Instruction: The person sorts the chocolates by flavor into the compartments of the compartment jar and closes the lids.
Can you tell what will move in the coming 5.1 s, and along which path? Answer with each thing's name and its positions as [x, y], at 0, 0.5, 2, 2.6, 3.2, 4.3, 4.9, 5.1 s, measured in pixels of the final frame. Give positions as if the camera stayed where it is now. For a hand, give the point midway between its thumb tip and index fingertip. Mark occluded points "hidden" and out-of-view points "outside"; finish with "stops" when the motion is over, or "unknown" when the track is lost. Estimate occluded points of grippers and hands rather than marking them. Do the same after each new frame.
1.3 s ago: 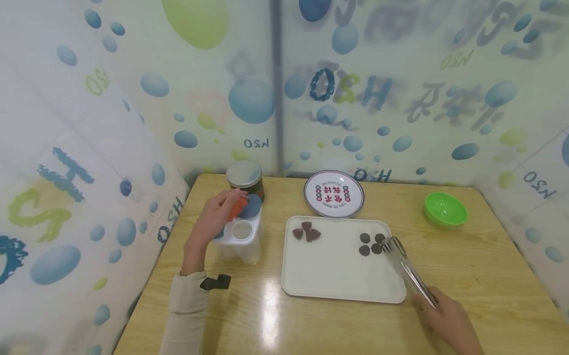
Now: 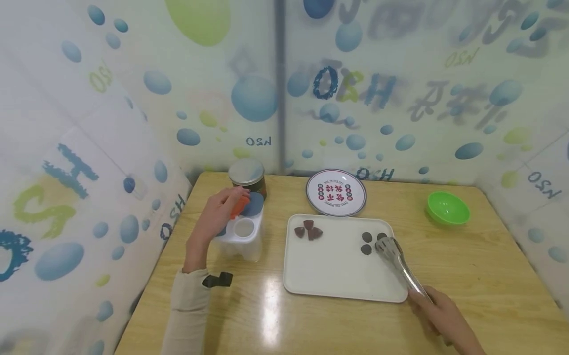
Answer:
metal tongs: [403, 270] [401, 268] [398, 268] [407, 277] [407, 275] [303, 253] [282, 249] [284, 250]
dark round chocolate: [379, 247] [379, 247] [379, 247] [380, 244] [379, 233] [276, 217] [254, 218] hidden
right hand: [406, 294] [406, 288] [404, 285] [405, 292] [398, 286] [298, 265] [279, 265] [282, 268]

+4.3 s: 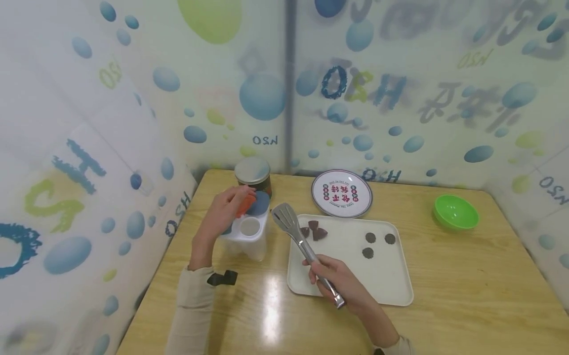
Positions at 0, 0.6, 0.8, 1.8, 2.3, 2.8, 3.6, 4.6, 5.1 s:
metal tongs: [309, 253] [287, 250] [289, 250] [359, 272] [385, 268] [391, 273] [392, 274] [391, 274] [399, 281]
dark round chocolate: [283, 217] [260, 217] hidden hidden hidden hidden hidden hidden hidden
dark round chocolate: [368, 252] [368, 252] [368, 252] [368, 252] [368, 252] [368, 252] [371, 252] [370, 251] [378, 244]
right hand: [303, 266] [284, 266] [287, 268] [353, 289] [386, 295] [396, 301] [395, 299] [396, 300] [398, 303]

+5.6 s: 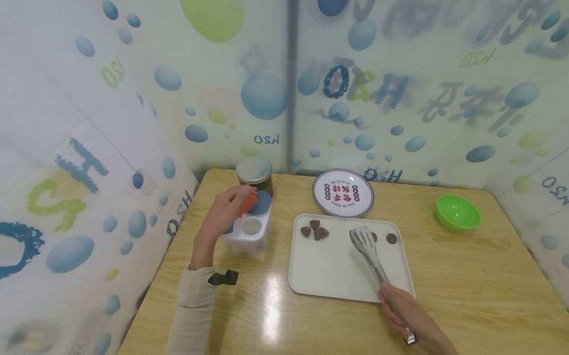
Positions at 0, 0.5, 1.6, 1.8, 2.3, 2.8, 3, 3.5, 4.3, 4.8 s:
metal tongs: [380, 277] [351, 267] [298, 269] [302, 308] [315, 311] [303, 267] [293, 250] [278, 237] [335, 251] [372, 259]
dark round chocolate: [361, 239] [330, 227] [274, 306] [274, 306] [286, 300] [275, 251] [263, 232] hidden hidden hidden
right hand: [377, 296] [346, 283] [308, 298] [322, 327] [332, 331] [318, 291] [305, 275] [290, 262] [337, 266] [375, 271]

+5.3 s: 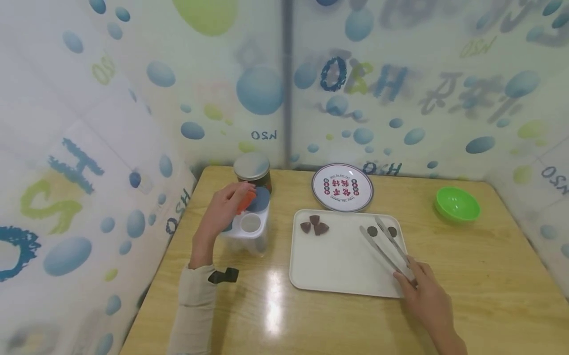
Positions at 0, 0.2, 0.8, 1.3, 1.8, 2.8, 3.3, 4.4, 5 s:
metal tongs: [392, 251] [395, 253] [393, 250] [394, 253] [381, 263] [297, 244] [286, 241] [396, 250] [409, 256]
dark round chocolate: [373, 231] [373, 231] [373, 231] [372, 231] [355, 225] [267, 213] hidden hidden hidden
right hand: [396, 266] [402, 267] [402, 263] [400, 264] [374, 269] [294, 250] [289, 252] [404, 265] [415, 269]

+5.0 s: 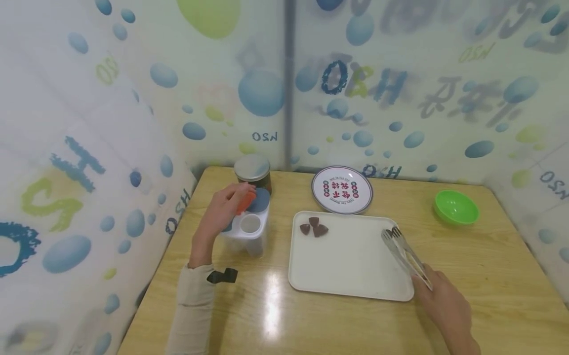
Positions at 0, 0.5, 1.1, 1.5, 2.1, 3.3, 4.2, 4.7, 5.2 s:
metal tongs: [408, 258] [407, 253] [408, 261] [367, 261] [309, 255] [362, 315] [349, 313] [337, 286] [292, 237]
dark round chocolate: [391, 235] [390, 234] [388, 225] [348, 222] [284, 215] [321, 300] [317, 300] [304, 273] [259, 221]
right hand: [414, 272] [410, 270] [402, 264] [362, 270] [305, 260] [374, 329] [356, 322] [345, 296] [300, 249]

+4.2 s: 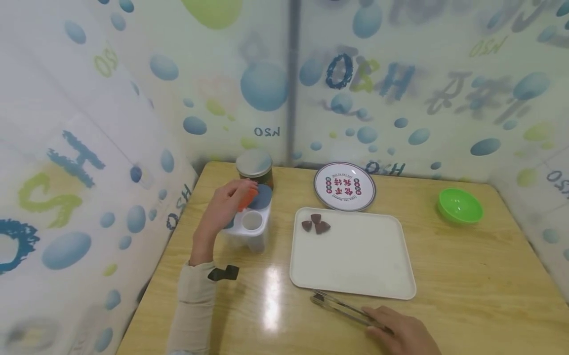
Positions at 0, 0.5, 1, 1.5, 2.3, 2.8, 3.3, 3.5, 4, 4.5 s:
metal tongs: [351, 312] [340, 286] [295, 236] [289, 235] [413, 260] [463, 280] [460, 280] [462, 281] [471, 295] [471, 295]
orange flip lid: [248, 197] [249, 199] [249, 199] [249, 199] [252, 221] stops
dark round chocolate: [318, 298] [306, 271] [261, 219] hidden hidden hidden hidden hidden hidden hidden
left hand: [249, 185] [249, 185] [249, 186] [250, 186] [256, 193] [260, 195] [255, 192] [243, 194] [218, 217] [217, 237]
right hand: [358, 320] [347, 294] [303, 247] [300, 247] [418, 273] [465, 296] [466, 290] [461, 273] [319, 242] [270, 192]

